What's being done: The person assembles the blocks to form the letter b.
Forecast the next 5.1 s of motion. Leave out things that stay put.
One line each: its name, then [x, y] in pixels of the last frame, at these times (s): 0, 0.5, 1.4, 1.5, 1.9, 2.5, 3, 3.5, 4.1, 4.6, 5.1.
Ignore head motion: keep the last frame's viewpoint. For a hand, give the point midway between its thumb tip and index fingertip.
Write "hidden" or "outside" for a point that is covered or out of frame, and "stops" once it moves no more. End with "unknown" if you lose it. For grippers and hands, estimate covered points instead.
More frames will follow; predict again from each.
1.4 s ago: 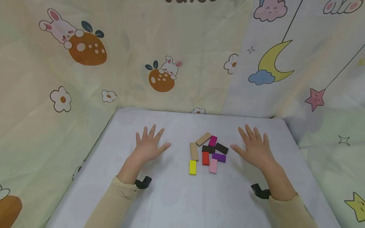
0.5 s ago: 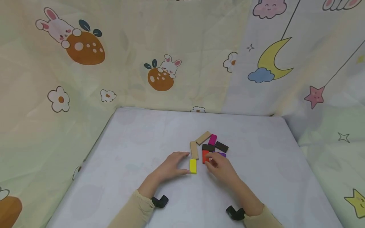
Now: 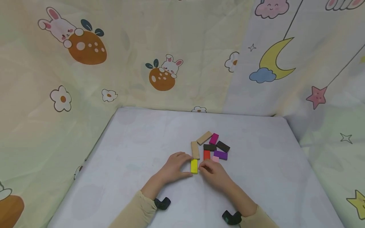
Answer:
yellow block: [194, 166] [194, 166] [193, 175] stops
red block: [206, 155] [205, 154] [206, 153] [206, 153] [205, 156] [206, 159] [192, 160] [193, 150] [195, 158] stops
left hand: [194, 168] [194, 168] [194, 176] [194, 176] unknown
right hand: [200, 170] [205, 163] [206, 162] [206, 162] [205, 163] [205, 162] [195, 162] [194, 153] [195, 160] stops

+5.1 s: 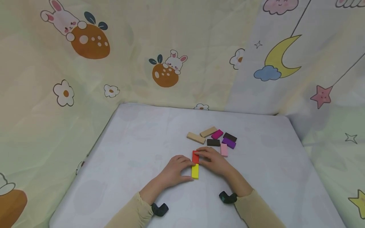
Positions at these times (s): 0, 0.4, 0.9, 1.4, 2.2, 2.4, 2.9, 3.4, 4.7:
right hand: [197, 159] [198, 159] [197, 159] [204, 146] [205, 141] [203, 140] [197, 141] [194, 138] [197, 139]

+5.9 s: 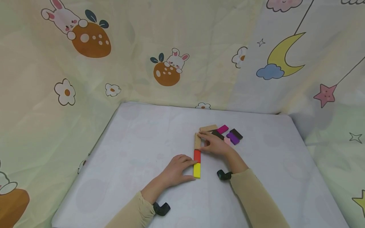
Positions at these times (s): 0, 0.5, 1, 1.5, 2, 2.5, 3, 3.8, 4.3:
right hand: [198, 142] [198, 142] [198, 142] [210, 135] [212, 130] [209, 130] [208, 130] [211, 127] [211, 128]

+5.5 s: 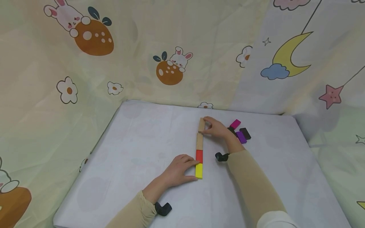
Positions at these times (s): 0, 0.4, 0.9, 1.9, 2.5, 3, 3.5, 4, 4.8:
light pink block: hidden hidden hidden hidden [237, 144] [237, 144] [235, 143] [230, 141] [215, 138]
right hand: [204, 125] [202, 126] [203, 126] [226, 137] [242, 144] [241, 146] [240, 145] [233, 142] [218, 138]

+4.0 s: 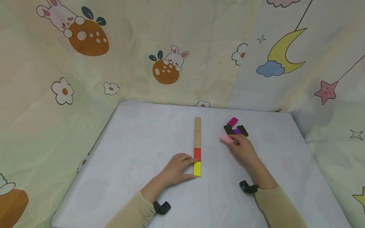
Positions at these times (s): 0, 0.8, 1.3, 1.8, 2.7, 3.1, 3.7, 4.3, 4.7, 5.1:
light pink block: [227, 139] [213, 136] [209, 136] stops
right hand: [230, 140] [216, 137] [212, 136] [211, 137] [211, 137] [219, 137] [242, 138] stops

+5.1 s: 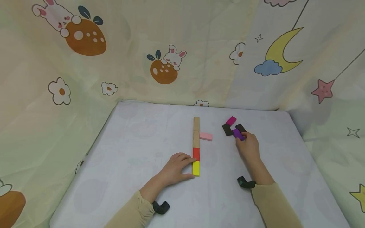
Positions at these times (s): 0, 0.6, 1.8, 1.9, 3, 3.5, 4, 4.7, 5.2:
purple block: [238, 134] [238, 135] [220, 140] stops
right hand: [243, 136] [242, 137] [225, 141] [224, 141] [223, 141] [231, 136] [235, 131] [230, 129] [230, 129]

